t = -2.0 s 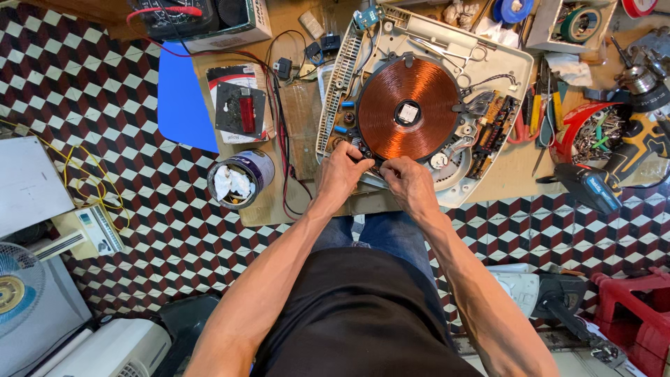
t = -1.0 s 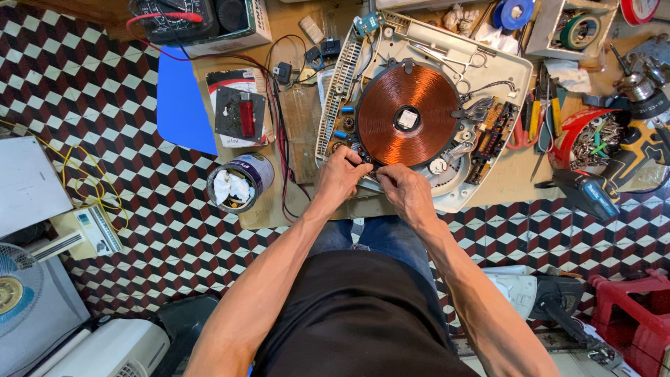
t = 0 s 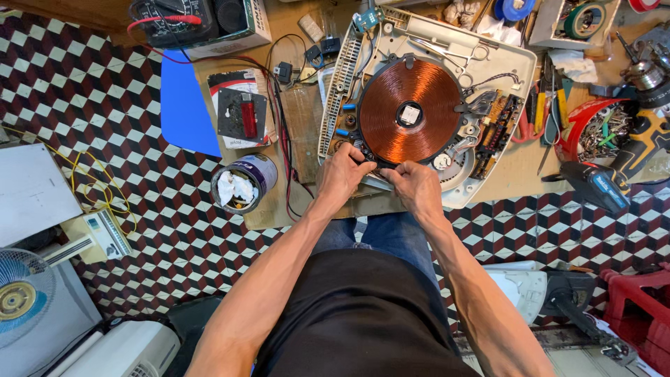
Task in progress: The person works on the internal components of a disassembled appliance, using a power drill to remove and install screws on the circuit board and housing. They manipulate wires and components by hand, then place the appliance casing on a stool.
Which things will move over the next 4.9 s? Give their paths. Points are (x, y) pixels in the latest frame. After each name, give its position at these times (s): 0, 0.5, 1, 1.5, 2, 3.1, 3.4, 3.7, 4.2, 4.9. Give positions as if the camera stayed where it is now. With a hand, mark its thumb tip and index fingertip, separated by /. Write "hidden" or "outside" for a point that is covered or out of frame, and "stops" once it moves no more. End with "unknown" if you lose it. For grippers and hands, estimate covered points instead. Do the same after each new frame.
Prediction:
left hand: (374, 166)/(358, 161) (365, 164)/(361, 162) (363, 167)/(360, 160) (383, 174)/(383, 167) (385, 171)/(377, 166) (375, 174)/(377, 165) (378, 171)/(377, 166) (386, 169)/(380, 170) (364, 190)/(363, 173) (374, 181)/(374, 172)
right hand: (383, 171)/(391, 181) (384, 170)/(388, 184) (387, 175)/(386, 169) (403, 180)/(404, 183) (396, 180)/(397, 177) (399, 181)/(397, 177) (400, 179)/(399, 176) (399, 179)/(398, 177) (395, 180)/(397, 173) (392, 177)/(392, 168)

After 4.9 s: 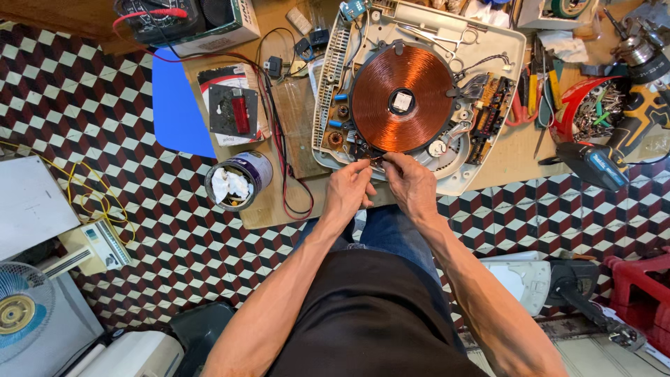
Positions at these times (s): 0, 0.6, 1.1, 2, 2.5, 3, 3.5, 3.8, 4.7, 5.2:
small white fuse with metal ends: (376, 163) (379, 162) (374, 162) (365, 162) (373, 162) (374, 160) (361, 165) (363, 166) (368, 163) (367, 162)
left hand: (368, 170)/(369, 162) (367, 168)/(373, 162) (363, 163)/(374, 160) (362, 168)/(361, 158) (370, 163)/(363, 158) (372, 165)/(371, 152) (359, 178)/(349, 162) (364, 172)/(358, 162) (369, 169)/(362, 157) (367, 170)/(361, 157)

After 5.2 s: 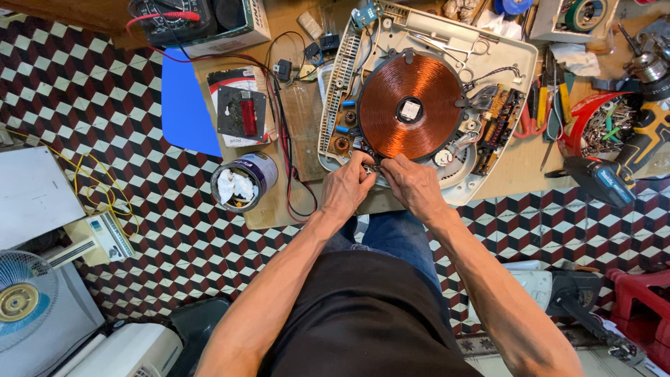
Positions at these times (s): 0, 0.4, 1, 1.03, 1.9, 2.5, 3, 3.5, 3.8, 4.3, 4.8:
open induction cooker with copper coil: (423, 105) (423, 105) (423, 105) (423, 105) (423, 105) (419, 112) (427, 128) stops
left hand: (373, 175)/(367, 162) (374, 174)/(371, 160) (368, 187)/(373, 170) (368, 187)/(372, 170) (386, 175)/(380, 179) (401, 177)/(383, 174) (420, 196)/(398, 194) stops
right hand: (384, 171)/(386, 167) (390, 170)/(391, 164) (422, 191)/(421, 185) (425, 191)/(424, 185) (517, 164)/(516, 170) (487, 173)/(483, 171) (432, 191)/(416, 178) (426, 190)/(410, 180) (425, 190)/(409, 184) (408, 186)/(406, 186) (407, 186)/(404, 185)

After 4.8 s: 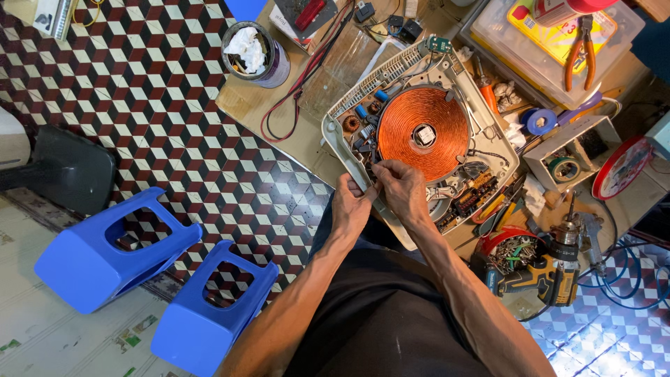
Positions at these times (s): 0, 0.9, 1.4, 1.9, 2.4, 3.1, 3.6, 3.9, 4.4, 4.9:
left hand: (380, 184)/(362, 177) (374, 186)/(358, 173) (373, 185)/(357, 172) (364, 178)/(351, 166) (338, 166)/(334, 163) (359, 156)/(371, 152) (361, 160)/(367, 158) (358, 160)/(362, 157) (355, 157)/(358, 156) (352, 156)/(353, 157)
right hand: (377, 169)/(374, 169) (377, 166)/(380, 165) (376, 167)/(377, 162) (382, 189)/(382, 180) (373, 188)/(370, 185) (362, 173)/(368, 165) (358, 175)/(365, 167) (359, 178)/(371, 171) (357, 180)/(369, 173) (354, 181)/(366, 172)

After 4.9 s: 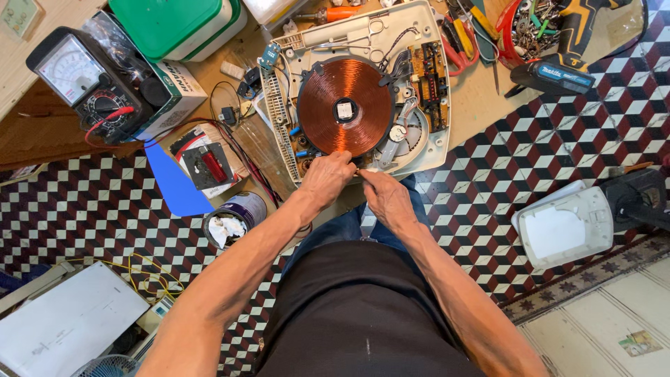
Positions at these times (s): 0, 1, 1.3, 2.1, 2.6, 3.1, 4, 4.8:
small white fuse with metal ends: (353, 174) (326, 178) (332, 181) (329, 180) (337, 180) hidden hidden hidden
left hand: (343, 175)/(345, 174) (329, 182)/(325, 170) (336, 184)/(332, 173) (333, 185)/(330, 173) (338, 183)/(337, 170) (341, 175)/(337, 170) (341, 170)/(341, 173) (346, 172)/(353, 173)
right hand: (366, 185)/(362, 169) (366, 187)/(356, 168) (366, 185)/(355, 169) (364, 182)/(355, 165) (383, 193)/(380, 171) (373, 175)/(367, 163) (375, 175)/(354, 168) (386, 175)/(373, 167)

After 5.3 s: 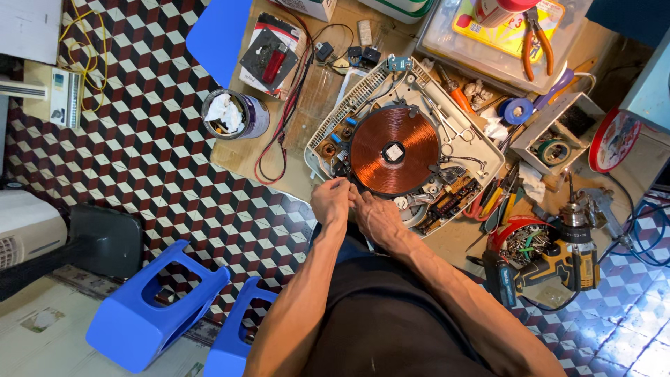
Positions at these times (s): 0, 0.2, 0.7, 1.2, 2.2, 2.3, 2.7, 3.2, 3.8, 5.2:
left hand: (347, 179)/(346, 178) (344, 181)/(345, 180) (344, 181)/(347, 181) (344, 182)/(347, 182) (343, 184)/(346, 183) (344, 183)/(346, 183) (345, 183)/(346, 184) (344, 182)/(345, 182) (326, 183)/(331, 183) (337, 166)/(339, 171)
right hand: (360, 212)/(357, 191) (361, 216)/(358, 187) (360, 219)/(354, 190) (358, 203)/(355, 194) (353, 189)/(354, 207) (353, 187)/(354, 206) (353, 187)/(354, 206) (351, 187)/(351, 205) (362, 193)/(359, 207) (381, 241)/(378, 239)

